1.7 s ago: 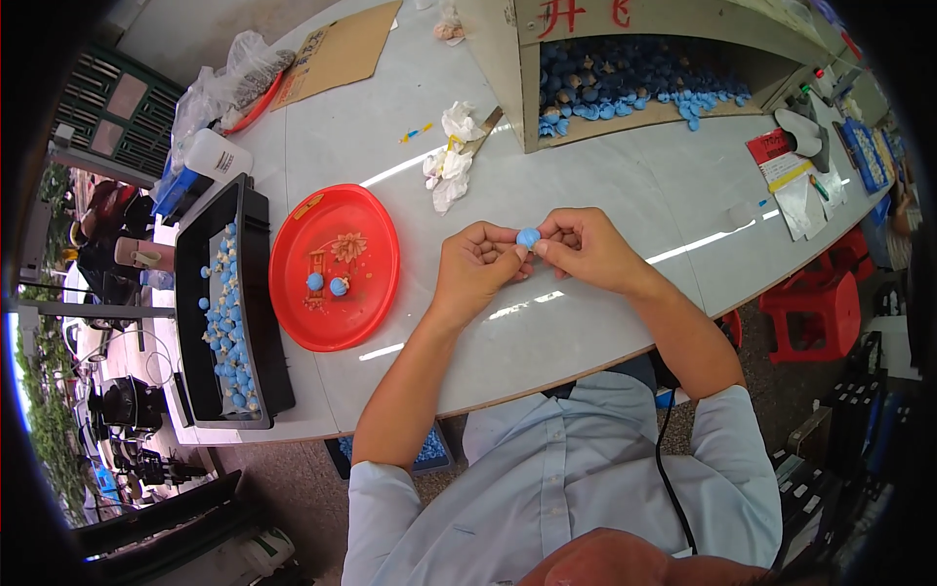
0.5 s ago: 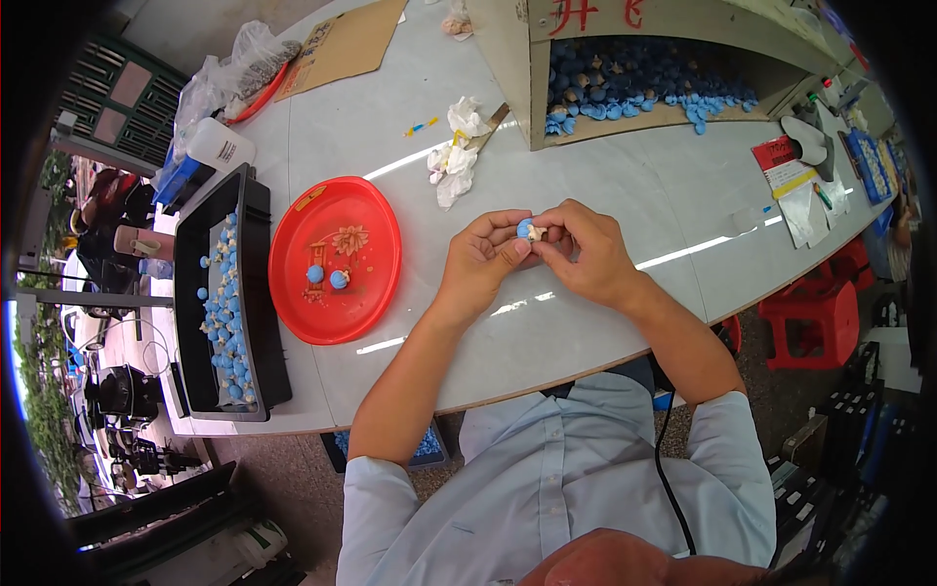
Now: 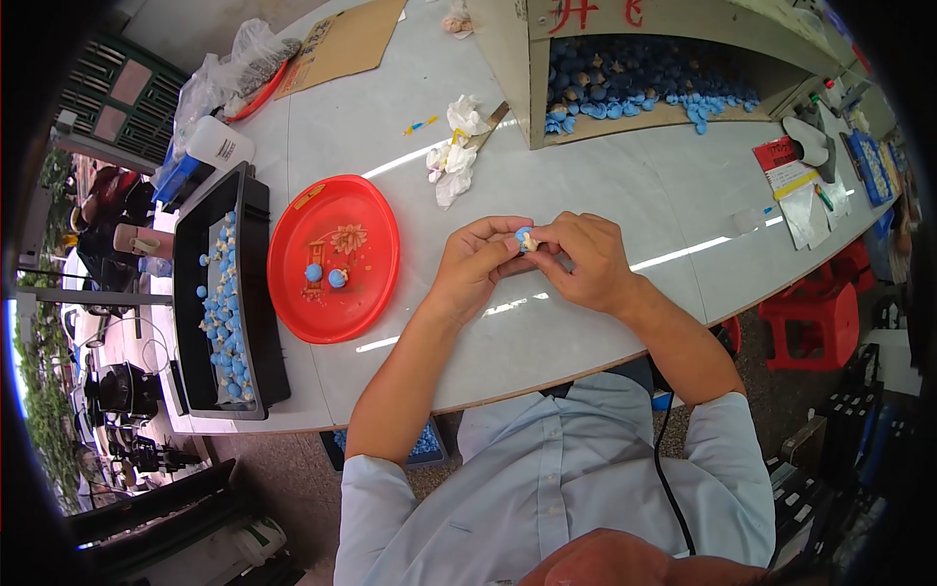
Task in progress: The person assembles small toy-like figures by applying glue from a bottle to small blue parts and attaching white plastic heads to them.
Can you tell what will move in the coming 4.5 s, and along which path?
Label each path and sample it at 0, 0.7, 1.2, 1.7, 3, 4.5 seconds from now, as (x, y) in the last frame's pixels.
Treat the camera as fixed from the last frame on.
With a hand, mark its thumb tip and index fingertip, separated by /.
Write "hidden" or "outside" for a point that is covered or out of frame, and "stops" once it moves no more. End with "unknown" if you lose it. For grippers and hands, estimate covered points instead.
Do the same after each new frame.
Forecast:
small blue-haired toy head: (526, 239) (371, 237) (345, 266) (327, 276) stops
translucent glue bottle with blue nozzle: (744, 223) (744, 223) (744, 223) (744, 223) (618, 279) (593, 299)
left hand: (516, 236)/(531, 223) (391, 239)/(366, 216) (361, 241)/(332, 220) (557, 252)/(552, 235) (552, 268)/(553, 255) (546, 269)/(543, 259)
right hand: (537, 251)/(543, 238) (624, 150)/(626, 154) (663, 107)/(653, 92) (562, 274)/(556, 248) (605, 278)/(608, 254) (579, 298)/(589, 276)

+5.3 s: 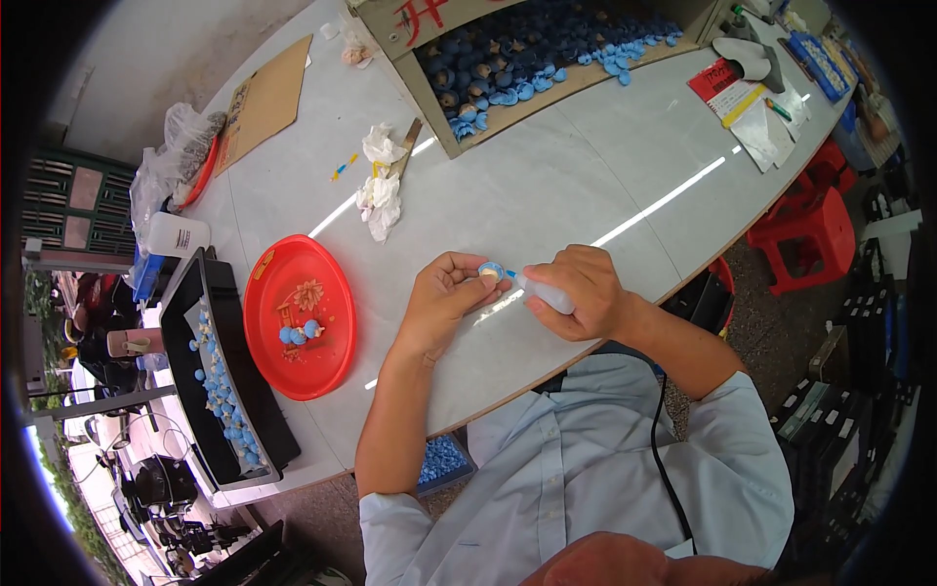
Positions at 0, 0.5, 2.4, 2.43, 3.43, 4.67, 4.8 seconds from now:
small blue-haired toy head: (490, 272) (487, 265) (494, 261) (493, 262) (479, 250) (487, 243) (489, 243)
translucent glue bottle with blue nozzle: (549, 294) (568, 277) (706, 157) (705, 157) (695, 161) stops
left hand: (492, 273)/(489, 261) (496, 274)/(486, 253) (496, 272)/(493, 247) (494, 270)/(494, 246) (482, 253)/(474, 238) (473, 243)/(488, 235) (475, 243)/(490, 234)
right hand: (533, 296)/(537, 273) (552, 286)/(552, 261) (694, 157)/(702, 147) (695, 157)/(703, 148) (499, 124)/(497, 112) (500, 245)/(489, 228) (501, 246)/(489, 230)

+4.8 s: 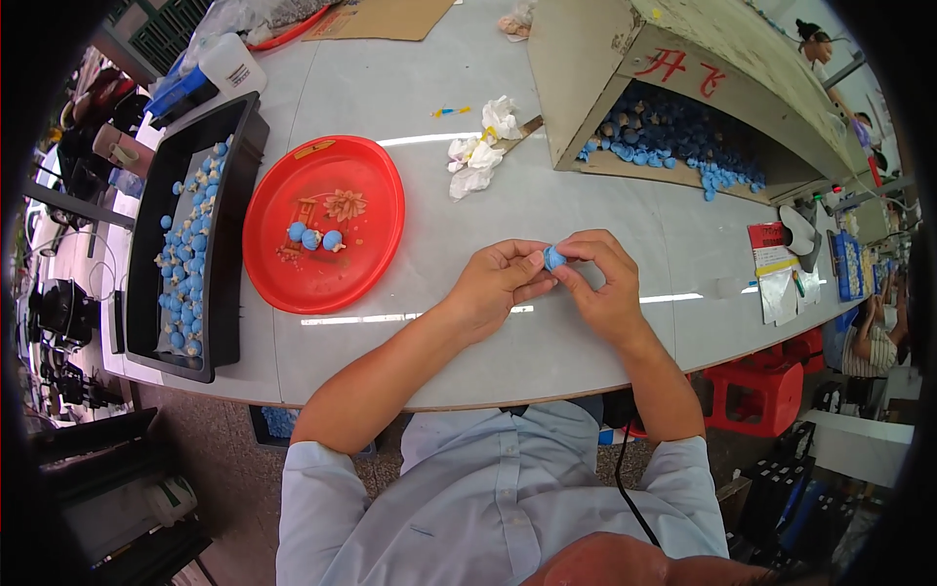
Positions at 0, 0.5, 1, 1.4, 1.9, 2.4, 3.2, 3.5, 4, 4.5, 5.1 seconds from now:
small blue-haired toy head: (552, 258) (554, 260) (555, 262) (560, 264) (533, 262) (533, 267) (534, 265) (535, 269) (526, 228) (536, 242) (535, 253)
small blue plastic hair piece: (556, 256) (557, 259) (559, 260) (561, 261) (534, 258) (535, 263) hidden hidden (528, 226) (537, 239) (535, 252)
left hand: (540, 251)/(550, 250) (545, 254)/(553, 252) (547, 256)/(553, 255) (547, 249)/(553, 258) (527, 239)/(530, 258) (531, 242)/(530, 262) (532, 245)/(534, 254) (534, 249)/(535, 256) (526, 227)/(523, 226) (531, 241)/(529, 231) (531, 255)/(531, 244)
right hand: (563, 266)/(566, 248) (565, 270)/(567, 251) (567, 271)/(568, 255) (553, 275)/(563, 256) (541, 233)/(546, 262) (539, 240)/(548, 264) (541, 241)/(544, 260) (541, 243)/(548, 265) (549, 239)/(545, 242) (549, 245)/(542, 234) (546, 258)/(541, 250)

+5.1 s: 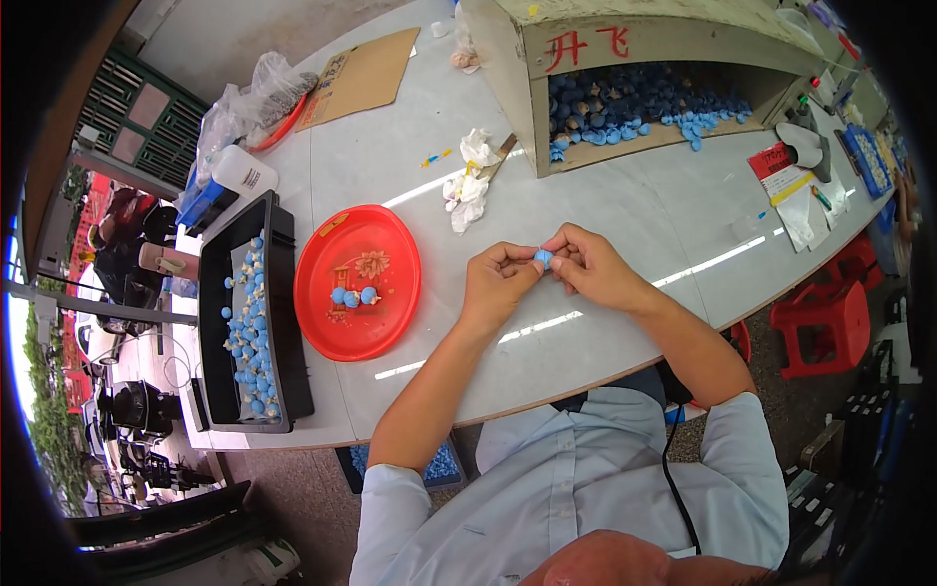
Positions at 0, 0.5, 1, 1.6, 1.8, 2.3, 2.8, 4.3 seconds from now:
small blue-haired toy head: (543, 259) (540, 257) (544, 258) (543, 254) (543, 256) (527, 250) (366, 273) (371, 277)
small blue plastic hair piece: (543, 258) (540, 255) (544, 258) (542, 253) (543, 254) (526, 250) (366, 273) (371, 277)
left hand: (540, 262)/(538, 252) (536, 259)/(533, 250) (532, 247)/(534, 247) (535, 253)/(534, 245) (537, 256)/(534, 248) (537, 255)/(529, 241) (375, 271)/(345, 251) (551, 281)/(548, 266)
right hand: (554, 261)/(547, 254) (552, 257)/(543, 248) (552, 247)/(554, 257) (553, 254)/(549, 245) (555, 253)/(551, 245) (549, 246)/(543, 243) (609, 121)/(607, 110) (726, 222)/(744, 215)

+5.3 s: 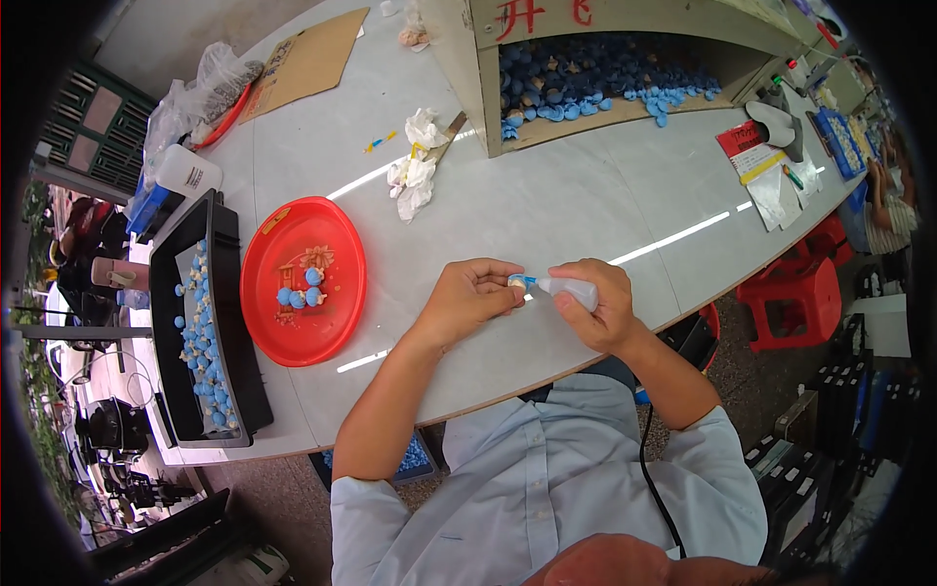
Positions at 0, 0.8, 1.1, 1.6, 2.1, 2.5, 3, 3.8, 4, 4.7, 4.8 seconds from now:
translucent glue bottle with blue nozzle: (572, 292) (562, 302) (564, 305) (563, 307) (560, 308) (572, 307) (566, 307) (661, 226) (704, 203) stops
right hand: (561, 295)/(560, 273) (551, 302)/(554, 281) (551, 303)/(556, 283) (550, 306)/(556, 285) (547, 307)/(554, 288) (558, 308)/(565, 286) (552, 308)/(558, 285) (645, 235)/(656, 208) (695, 207)/(705, 190) (686, 210)/(693, 200) (677, 204)/(683, 194)

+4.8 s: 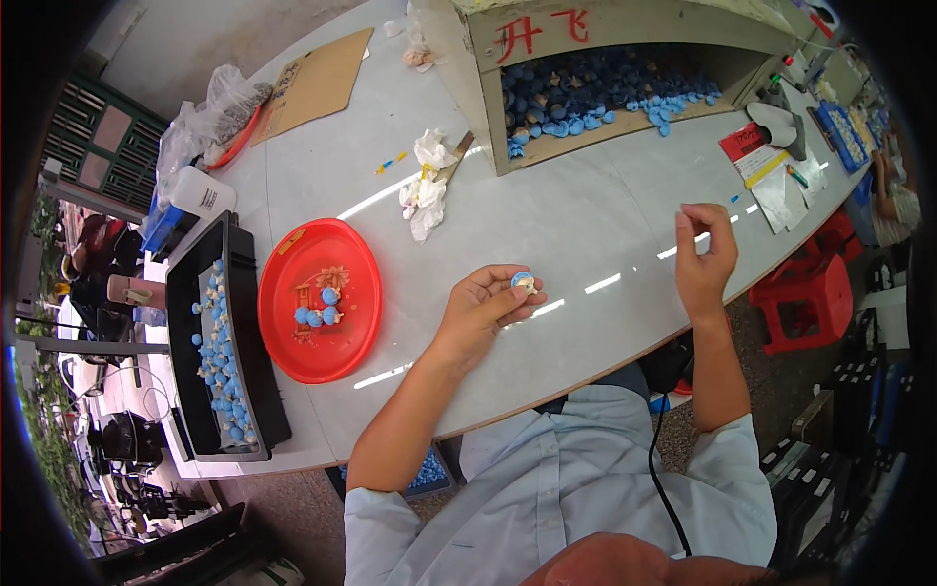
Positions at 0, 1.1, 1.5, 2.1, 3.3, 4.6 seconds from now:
small blue-haired toy head: (523, 283) (515, 274) (498, 257) (495, 260) (505, 256) (514, 263)
small blue plastic hair piece: hidden hidden (548, 206) (550, 239) (514, 244) (514, 261)
left hand: (525, 284)/(528, 269) (519, 274)/(516, 264) (501, 258)/(500, 250) (498, 260)/(495, 252) (492, 254)/(503, 251) (506, 261)/(513, 257)
right hand: (685, 214)/(690, 204) (617, 131)/(606, 112) (556, 214)/(544, 188) (565, 232)/(552, 229) (527, 256)/(508, 222) (532, 266)/(509, 245)

